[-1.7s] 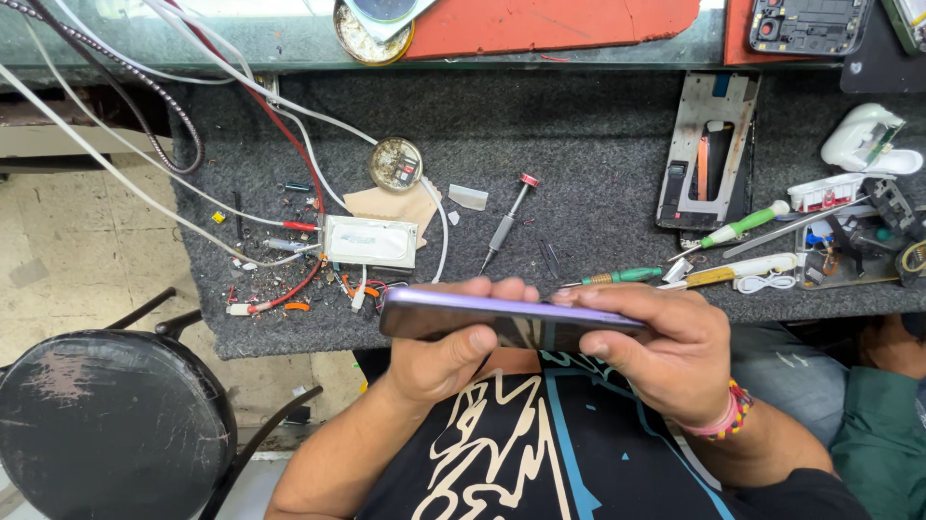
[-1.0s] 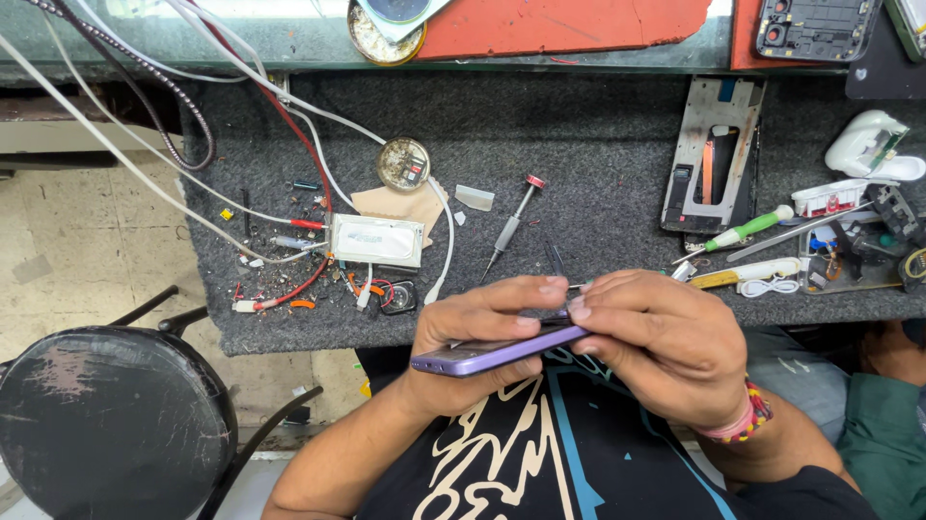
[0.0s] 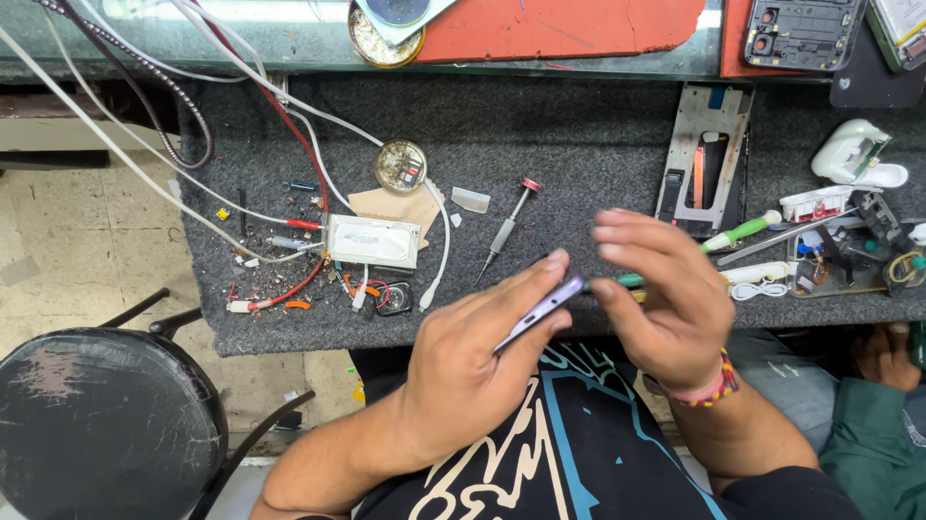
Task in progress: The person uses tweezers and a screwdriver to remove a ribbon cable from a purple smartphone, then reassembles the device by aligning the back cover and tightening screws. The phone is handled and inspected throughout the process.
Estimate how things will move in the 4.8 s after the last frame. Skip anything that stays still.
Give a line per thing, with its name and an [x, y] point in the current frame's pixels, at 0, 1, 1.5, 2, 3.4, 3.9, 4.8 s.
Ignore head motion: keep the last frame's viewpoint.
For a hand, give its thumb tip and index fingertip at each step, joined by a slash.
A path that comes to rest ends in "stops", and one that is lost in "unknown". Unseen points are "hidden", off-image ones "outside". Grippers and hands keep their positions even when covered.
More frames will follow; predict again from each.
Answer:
purple smartphone: [538, 313] [537, 274] [548, 268] [560, 277] [581, 279] [602, 275] [607, 280]
left hand: [557, 322]/[553, 264] [555, 288]/[546, 252] [552, 285]/[544, 259] [562, 293]/[564, 258] [576, 301]/[580, 265] [598, 289]/[600, 260] [601, 295]/[605, 265]
right hand: [595, 282]/[608, 247] [566, 268]/[574, 252] [560, 271]/[567, 258] [593, 275]/[584, 253] [621, 291]/[623, 262] [625, 270]/[645, 252] [642, 280]/[619, 257]

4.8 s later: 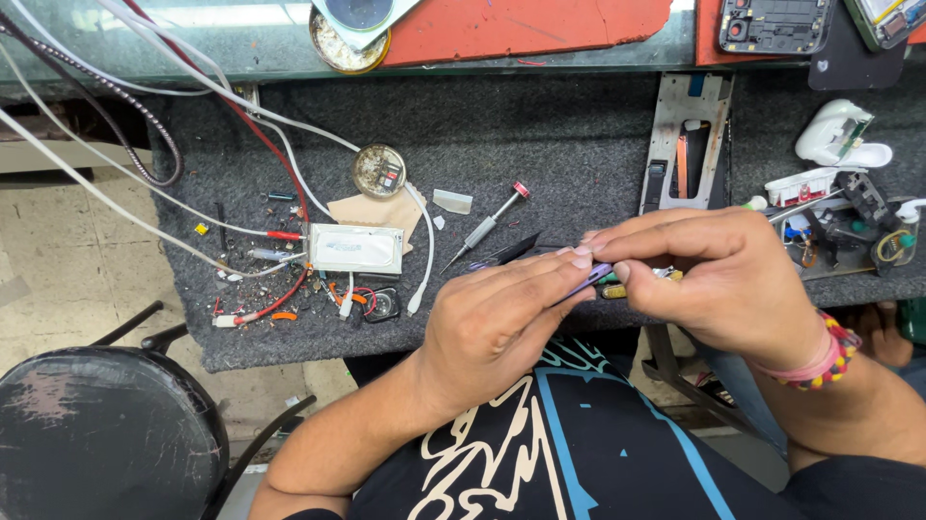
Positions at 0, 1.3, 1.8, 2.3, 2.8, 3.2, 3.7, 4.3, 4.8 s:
purple smartphone: [587, 280] [520, 265] [544, 296] [552, 276] [551, 310] [573, 325] [590, 314] [598, 319] [544, 277]
left hand: [581, 296]/[582, 266] [471, 295]/[443, 232] [443, 314]/[435, 282] [465, 269]/[463, 178] [501, 344]/[506, 302] [504, 349]/[518, 253] [567, 316]/[587, 270] [571, 328]/[588, 272] [541, 305]/[530, 258]
right hand: [624, 277]/[600, 255] [585, 294]/[583, 257] [625, 320]/[651, 272] [624, 309]/[612, 316] [667, 299]/[657, 270] [703, 281]/[688, 268] [664, 301]/[583, 191] [665, 334]/[551, 240] [586, 318]/[616, 270]

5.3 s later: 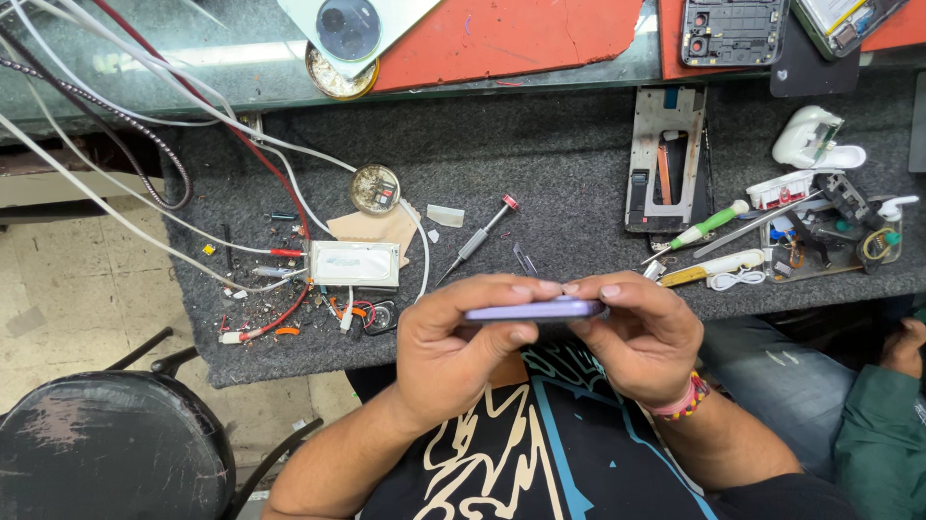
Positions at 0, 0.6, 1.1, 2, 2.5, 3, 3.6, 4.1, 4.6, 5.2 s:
purple smartphone: [534, 311] [548, 331] [511, 287] [902, 251] outside [531, 268] [500, 266] [526, 304] [509, 375] [497, 386]
left hand: [531, 334]/[531, 304] [553, 355]/[551, 322] [463, 282]/[462, 240] [487, 257]/[485, 229] [508, 312]/[512, 269] [504, 266]/[528, 230] [518, 247]/[525, 231] [533, 276]/[539, 276] [501, 359]/[540, 314] [490, 370]/[537, 339]
right hand: [579, 326]/[606, 290] [584, 336]/[599, 307] [564, 330]/[557, 309] outside/[870, 282] outside [565, 294]/[547, 284] [585, 322]/[590, 296] [615, 306]/[621, 292] [685, 273]/[688, 267] [677, 275]/[683, 270]

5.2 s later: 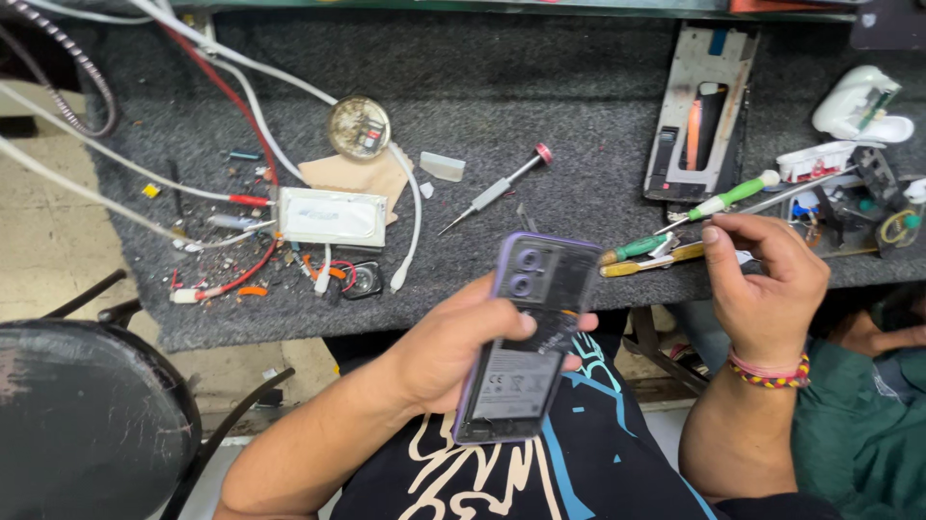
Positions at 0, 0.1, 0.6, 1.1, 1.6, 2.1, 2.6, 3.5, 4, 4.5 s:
purple smartphone: [527, 338] [509, 332] [429, 309] [370, 342] [372, 331] [383, 336] [383, 342] [441, 324] [457, 315] [450, 316]
metal tweezers: hidden hidden hidden hidden hidden hidden outside [583, 350] [521, 306] [518, 305]
left hand: [521, 320]/[573, 289] [499, 282]/[556, 275] [350, 225]/[465, 217] [282, 276]/[393, 252] [295, 259]/[396, 246] [319, 262]/[399, 261] [319, 273]/[376, 279] [377, 253]/[466, 245] [396, 248]/[464, 213] [392, 252]/[463, 213]
right hand: [713, 232]/[721, 226] [717, 228]/[725, 225] [707, 220]/[712, 213] [515, 246]/[518, 209] [513, 272]/[515, 249] [112, 69]/[51, 60] [81, 64]/[88, 48] [576, 373]/[596, 349] [468, 295]/[498, 294] [465, 291]/[495, 295]

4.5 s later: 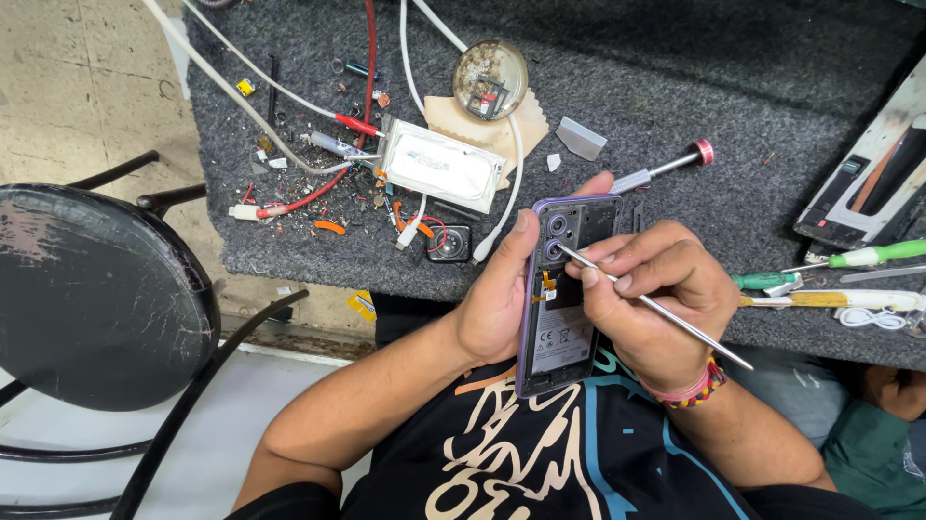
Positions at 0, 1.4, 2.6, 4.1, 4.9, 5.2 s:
metal tweezers: [654, 306] [654, 319] [653, 323] [692, 308] [641, 321] [658, 306]
left hand: [522, 211]/[604, 185] [529, 214]/[600, 192] [535, 214]/[609, 190] [540, 215]/[616, 197] [542, 226]/[614, 193] [545, 230]/[619, 200]
right hand: [590, 274]/[628, 288] [591, 273]/[627, 297] [591, 274]/[626, 293] [632, 273]/[671, 288] [583, 270]/[612, 289] [592, 262]/[632, 286]

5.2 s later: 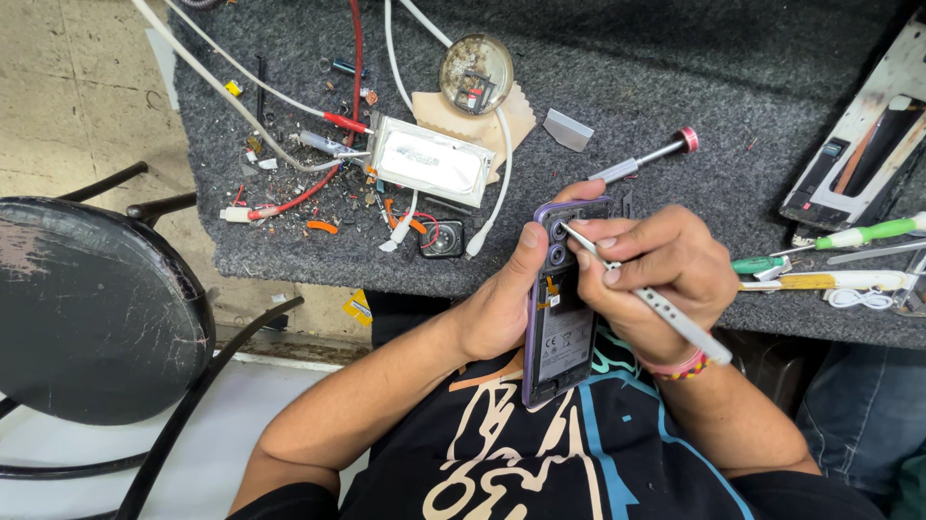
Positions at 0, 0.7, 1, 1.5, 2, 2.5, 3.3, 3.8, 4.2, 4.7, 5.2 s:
metal tweezers: [644, 293] [647, 292] [659, 300] [663, 276] [669, 268] [660, 269] [658, 276] [660, 287] stops
right hand: [577, 253]/[617, 275] [581, 250]/[616, 272] [589, 250]/[625, 279] [593, 249]/[632, 260] [595, 254]/[636, 264] [589, 248]/[627, 259] [588, 250]/[629, 263] [595, 247]/[628, 267] [593, 244]/[627, 266] [587, 246]/[625, 266] [585, 254]/[627, 272]

